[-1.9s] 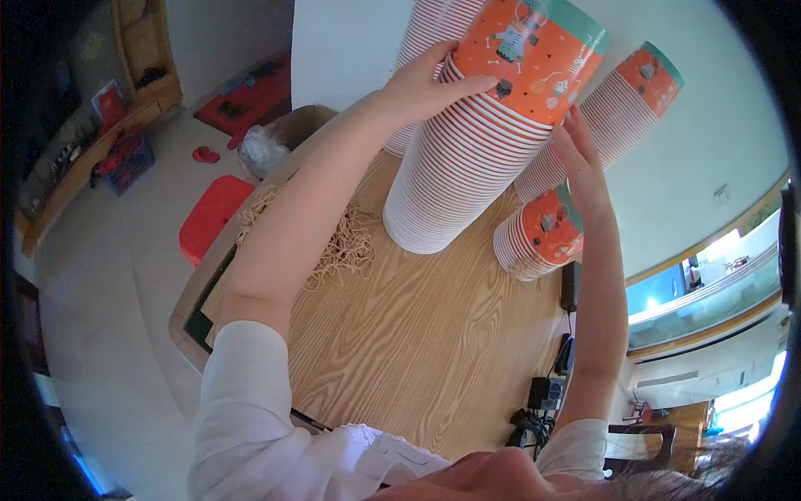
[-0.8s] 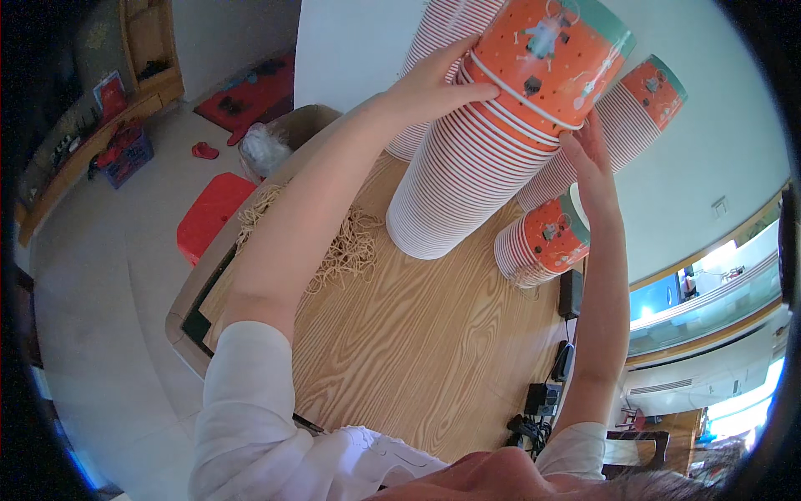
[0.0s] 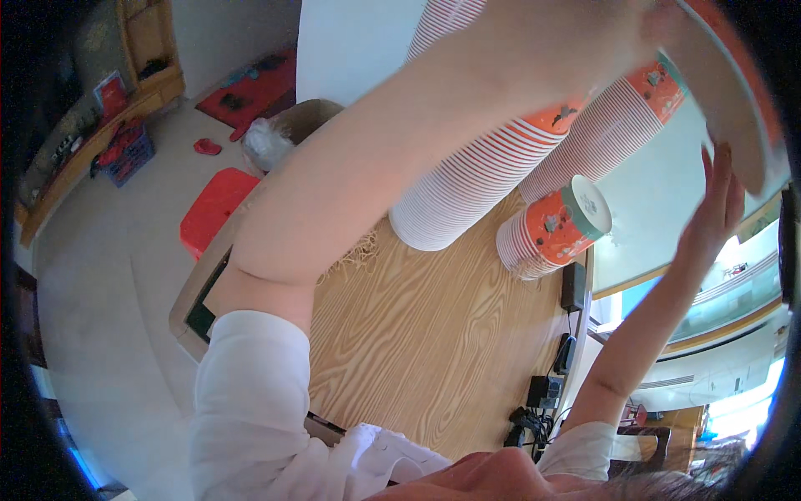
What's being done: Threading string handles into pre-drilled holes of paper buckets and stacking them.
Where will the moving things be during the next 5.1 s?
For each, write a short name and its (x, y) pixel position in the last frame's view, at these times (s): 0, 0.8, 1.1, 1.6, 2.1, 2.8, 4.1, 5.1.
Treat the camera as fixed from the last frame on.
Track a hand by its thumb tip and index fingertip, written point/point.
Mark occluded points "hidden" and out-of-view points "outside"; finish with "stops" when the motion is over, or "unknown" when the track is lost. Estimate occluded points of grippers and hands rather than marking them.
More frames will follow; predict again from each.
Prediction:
orange printed paper bucket: (728, 94) (444, 325) stops
tan string handle: hidden hidden hidden hidden hidden hidden (473, 301) (458, 250)
right hand: (715, 147)/(713, 128) (491, 301)/(487, 280) (485, 300)/(485, 281) (524, 291)/(528, 266) (523, 300)/(530, 270) (478, 316)/(496, 285) (476, 313)/(484, 298) (621, 359)/(613, 347)

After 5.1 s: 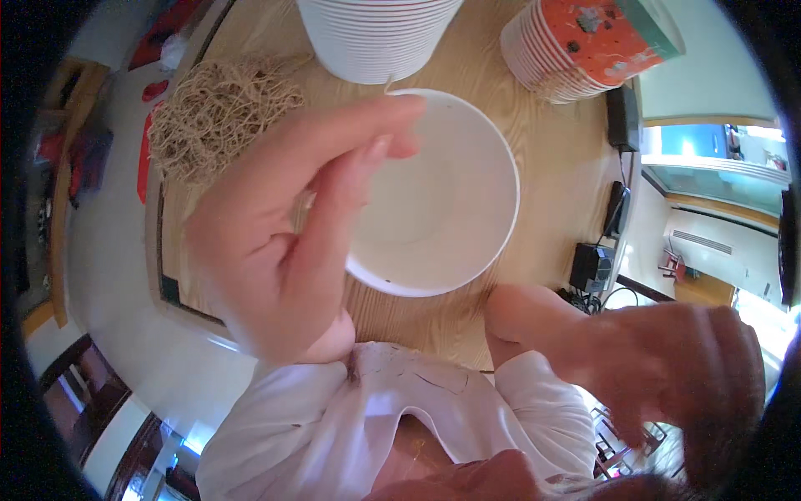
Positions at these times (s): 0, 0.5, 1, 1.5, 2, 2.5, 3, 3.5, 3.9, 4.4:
tan string handle: (389, 85) (423, 110) (424, 98) (428, 111) (470, 152) (490, 171) (477, 156) (470, 156) (416, 144) (416, 145)
left hand: (359, 145)/(389, 93) (406, 179)/(430, 139) (385, 157)/(431, 115) (409, 174)/(446, 133) (421, 197)/(453, 175) (437, 195)/(465, 182) (457, 180)/(465, 157) (450, 169)/(445, 153) (430, 151)/(421, 140) (430, 157)/(420, 145)
right hand: (720, 440)/(723, 442) (520, 401)/(521, 401) (434, 429)/(437, 415) (475, 447)/(489, 443) (523, 196)/(545, 138) (501, 173)/(509, 141) (492, 155)/(499, 162) (497, 164)/(496, 154) unknown

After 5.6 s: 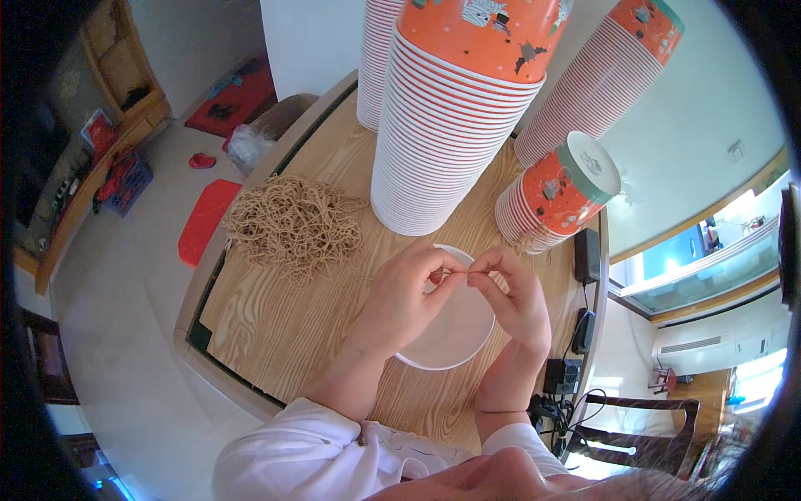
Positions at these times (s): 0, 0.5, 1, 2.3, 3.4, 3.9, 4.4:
orange printed paper bucket: (444, 316) (415, 302) (419, 305) (441, 310) (437, 348) (450, 347) (454, 346)
tan string handle: (461, 272) (452, 261) (457, 256) (477, 271) (440, 284) (455, 277) (459, 272)
left hand: (459, 278)/(457, 271) (444, 262)/(439, 256) (447, 262)/(444, 256) (465, 277)/(467, 272) (439, 291)/(436, 282) (451, 277)/(451, 269) (458, 271)/(462, 274)
right hand: (474, 277)/(476, 268) (470, 269)/(472, 256) (470, 277)/(473, 263) (492, 278)/(497, 256) (472, 264)/(471, 262) (461, 264)/(459, 264) (462, 255)/(462, 256)

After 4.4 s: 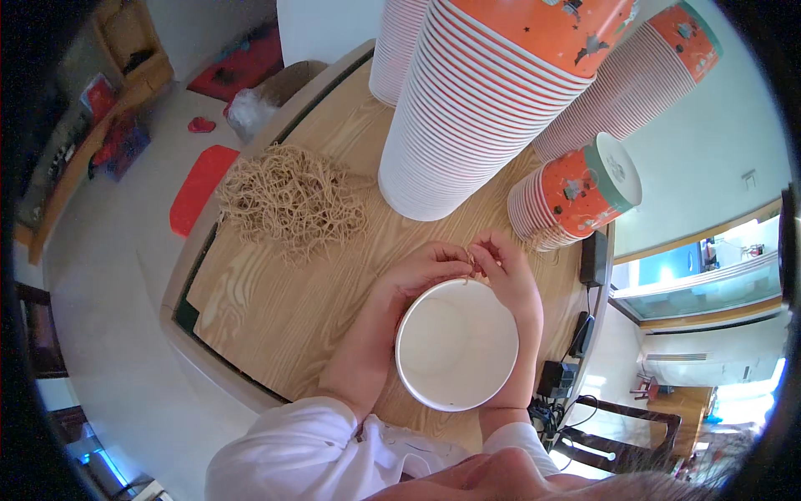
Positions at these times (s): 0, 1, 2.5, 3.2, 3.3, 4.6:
orange printed paper bucket: (457, 344) (463, 329) (462, 327) (460, 341) (460, 341) (463, 332)
left hand: (468, 265)/(471, 268) (469, 254)/(468, 257) (468, 261)/(465, 260) (453, 263)/(455, 270) (452, 263)/(457, 271) (469, 260)/(479, 259)
right hand: (475, 249)/(473, 249) (473, 243)/(469, 238) (474, 249)/(477, 254) (467, 270)/(468, 271) (468, 270)/(467, 271) (484, 261)/(486, 259)

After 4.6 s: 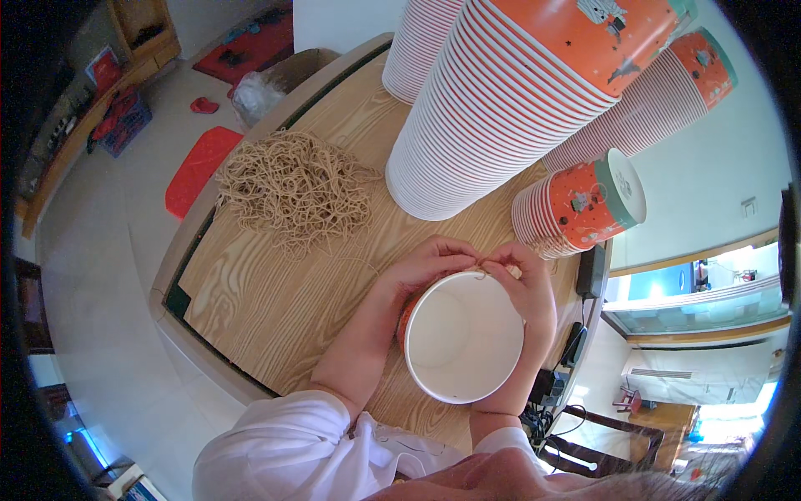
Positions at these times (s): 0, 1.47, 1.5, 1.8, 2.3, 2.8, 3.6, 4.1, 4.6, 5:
orange printed paper bucket: (462, 336) (464, 338) (464, 338) (463, 337) (463, 339) (463, 341) stops
left hand: (473, 263)/(482, 263) (471, 263)/(474, 259) (472, 263)/(474, 259) (473, 264)/(474, 262) (472, 268)/(474, 264) (469, 257)/(469, 253) (466, 249)/(467, 250) (466, 262)/(477, 254) (472, 282)/(479, 274) (468, 266)/(470, 264)
right hand: (487, 266)/(490, 264) (490, 262)/(489, 258) (489, 263)/(489, 258) (484, 263)/(484, 257) (485, 265)/(484, 256) (496, 270)/(488, 262) (482, 276)/(486, 259) (469, 287)/(473, 281) (474, 282)/(480, 281) (478, 280)/(486, 275)

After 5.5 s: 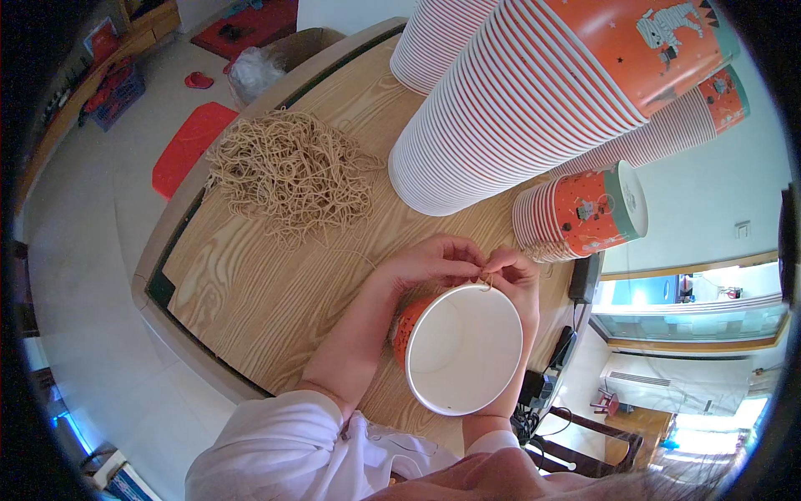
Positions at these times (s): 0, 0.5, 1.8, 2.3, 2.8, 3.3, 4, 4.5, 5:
orange printed paper bucket: (459, 348) (460, 344) (459, 342) (459, 344) (459, 345) (459, 344) (455, 355) stops
tan string handle: (484, 278) (488, 273) (488, 273) (487, 272) (485, 272) (484, 268) (478, 277) (474, 301) (476, 281)
left hand: (478, 271)/(483, 268) (476, 270)/(482, 266) (474, 265)/(477, 260) (475, 265)/(475, 261) (475, 261)/(477, 257) (475, 258)/(477, 258) (470, 258)/(470, 255) (461, 302)/(475, 292) (472, 272)/(481, 263)
right hand: (478, 277)/(486, 273) (483, 273)/(491, 270) (482, 270)/(487, 262) (485, 271)/(491, 263) (478, 266)/(480, 259) (480, 267)/(481, 256) (479, 296)/(479, 287) (481, 308)/(474, 298) (483, 292)/(485, 286)

